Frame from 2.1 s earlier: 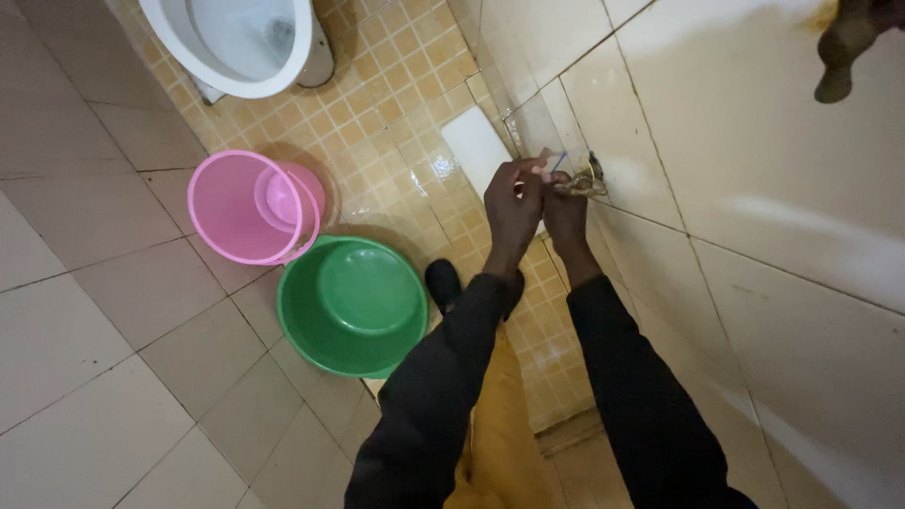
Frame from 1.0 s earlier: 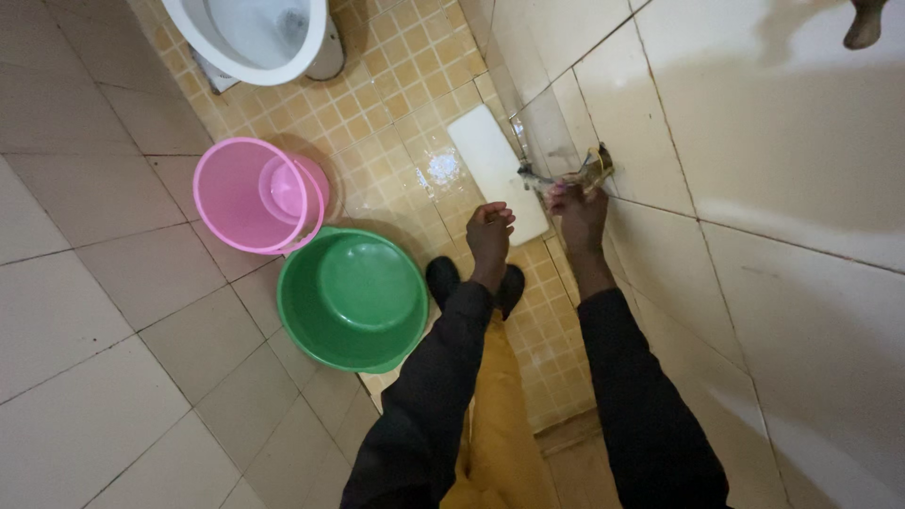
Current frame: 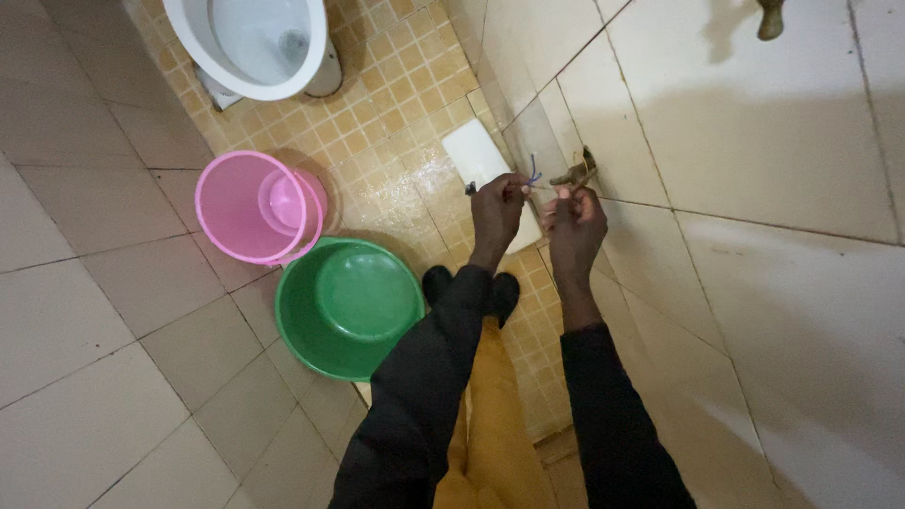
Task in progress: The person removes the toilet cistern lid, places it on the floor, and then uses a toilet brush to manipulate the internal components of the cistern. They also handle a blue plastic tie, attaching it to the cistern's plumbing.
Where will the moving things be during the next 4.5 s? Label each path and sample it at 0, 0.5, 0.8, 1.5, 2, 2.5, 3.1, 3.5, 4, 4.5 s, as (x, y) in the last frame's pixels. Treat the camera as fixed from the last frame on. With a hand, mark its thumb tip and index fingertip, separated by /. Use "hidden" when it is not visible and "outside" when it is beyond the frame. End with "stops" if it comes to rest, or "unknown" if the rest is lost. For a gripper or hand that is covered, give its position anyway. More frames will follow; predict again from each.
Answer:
blue plastic tie with dark fitting: (526, 181) (523, 172) (507, 173) (352, 162) (78, 15) outside outside hidden hidden hidden
left hand: (525, 184)/(524, 177) (519, 178)/(519, 176) (500, 181)/(499, 177) (341, 179)/(347, 167) (80, 38)/(98, 22) outside outside outside unknown
right hand: (562, 185)/(556, 194) (572, 168)/(572, 192) (580, 169)/(577, 204) (450, 208)/(451, 185) (79, 78)/(143, 106) outside outside unknown

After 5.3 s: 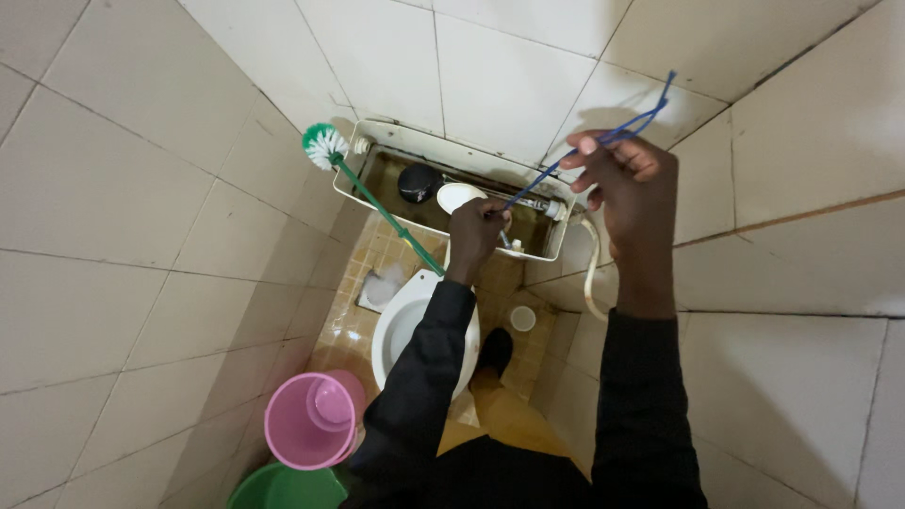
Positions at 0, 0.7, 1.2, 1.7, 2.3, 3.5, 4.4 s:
blue plastic tie with dark fitting: (580, 150) (563, 160) (571, 155) (536, 207) (537, 212) (533, 231) (533, 241)
left hand: (508, 212)/(505, 207) (499, 224)/(497, 219) (497, 214)/(501, 216) (516, 216)/(517, 209) (522, 218)/(525, 214) (512, 235)/(513, 231) (511, 240)/(515, 232)
right hand: (584, 137)/(573, 144) (573, 145)/(564, 152) (575, 160)/(575, 144) (539, 230)/(536, 229) (529, 226)/(533, 231) (537, 250)/(545, 249) (529, 250)/(544, 256)

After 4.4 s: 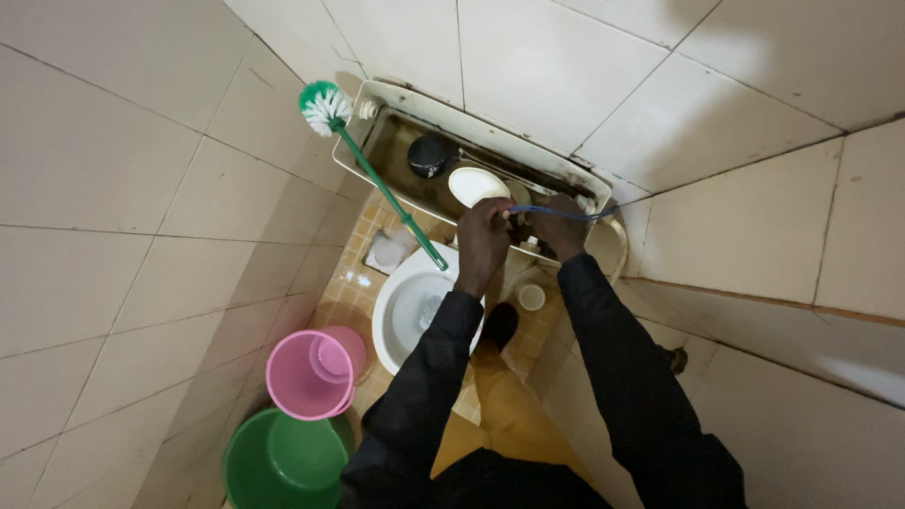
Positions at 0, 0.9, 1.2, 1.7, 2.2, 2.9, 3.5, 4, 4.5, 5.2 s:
left hand: (504, 212)/(509, 203) (499, 216)/(504, 202) (501, 214)/(507, 201) (502, 211)/(506, 202) (505, 208)/(508, 202) (496, 205)/(498, 203) (497, 206)/(498, 201) (490, 203)/(490, 198) (509, 198)/(510, 192) (495, 196)/(498, 192)
right hand: (526, 215)/(542, 222) (531, 207)/(549, 214) (532, 210)/(551, 219) (526, 216)/(539, 223) (523, 225)/(542, 233) (528, 213)/(541, 224) (522, 219)/(534, 221) (518, 222)/(533, 237) stops

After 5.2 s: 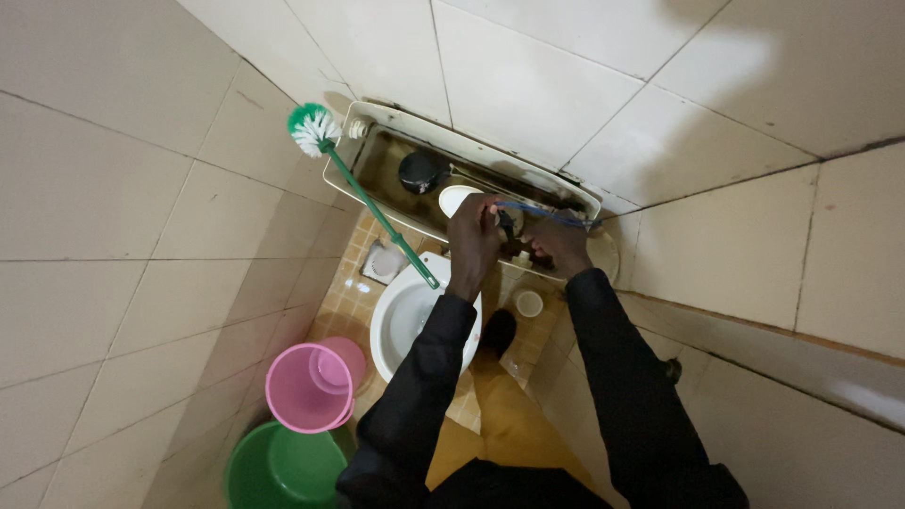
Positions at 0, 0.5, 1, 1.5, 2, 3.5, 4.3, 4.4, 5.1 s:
left hand: (493, 204)/(496, 199) (489, 203)/(491, 200) (482, 196)/(485, 193) (510, 207)/(513, 202) (487, 213)/(489, 210) (479, 238)/(468, 248) (486, 233)/(473, 246) stops
right hand: (524, 227)/(530, 238) (526, 214)/(528, 229) (519, 230)/(529, 240) (535, 231)/(539, 241) (535, 232)/(546, 243) (536, 211)/(535, 225) (531, 209)/(531, 219) stops

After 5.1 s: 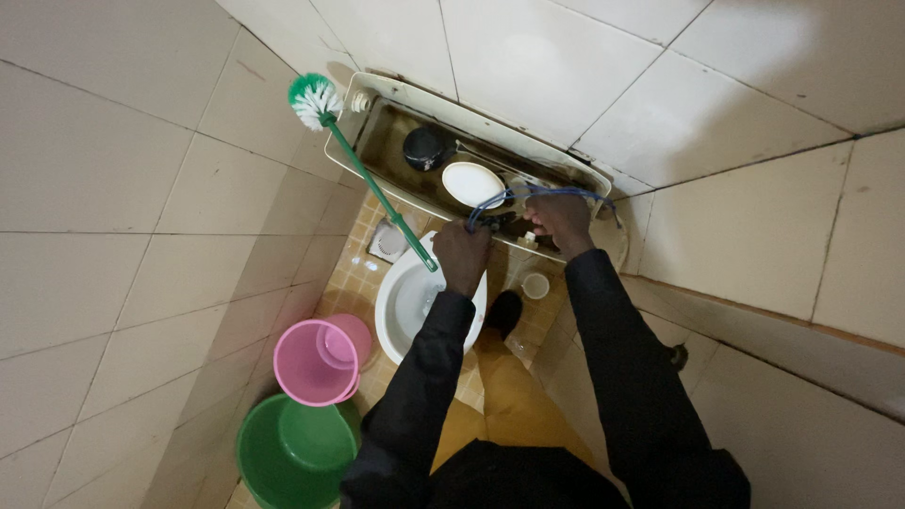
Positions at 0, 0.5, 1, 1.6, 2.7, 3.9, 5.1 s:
blue plastic tie with dark fitting: (515, 192) (513, 192) (515, 192) (516, 194) (510, 199) (584, 183) (536, 191)
left hand: (483, 228)/(472, 237) (480, 226)/(472, 236) (485, 226)/(474, 237) (486, 228)/(477, 238) (510, 222)/(501, 227) (484, 263)/(481, 252) (535, 212)/(526, 213)
right hand: (526, 200)/(528, 212) (527, 202)/(528, 212) (527, 203)/(526, 210) (527, 203)/(531, 212) (545, 175)/(531, 166) (618, 159)/(600, 177) (553, 262)/(540, 217)

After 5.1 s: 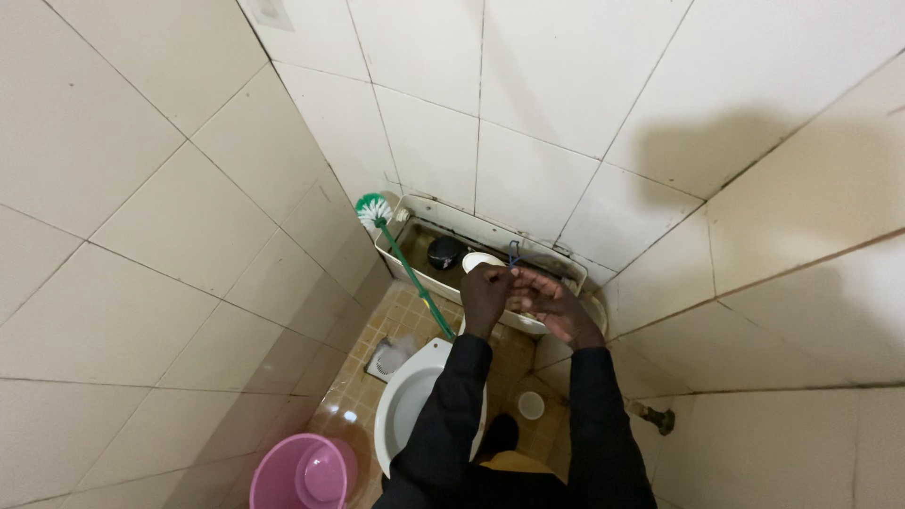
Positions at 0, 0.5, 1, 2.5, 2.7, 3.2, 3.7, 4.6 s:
blue plastic tie with dark fitting: (513, 259) (532, 261) (550, 268) (537, 261) (543, 256) (547, 276) (544, 271) (543, 267)
left hand: (513, 270)/(508, 275) (487, 278)/(484, 265) (461, 278)/(464, 275) (468, 285)/(470, 281) (467, 286)/(471, 283) (469, 283)/(472, 279) (467, 289)/(472, 281) (464, 289)/(471, 279)
right hand: (526, 300)/(516, 276) (533, 265)/(528, 271) (561, 249)/(557, 259) (565, 252)/(564, 266) (567, 245)/(566, 260) (566, 258)/(561, 262) (571, 254)/(571, 271) (565, 254)/(563, 265)

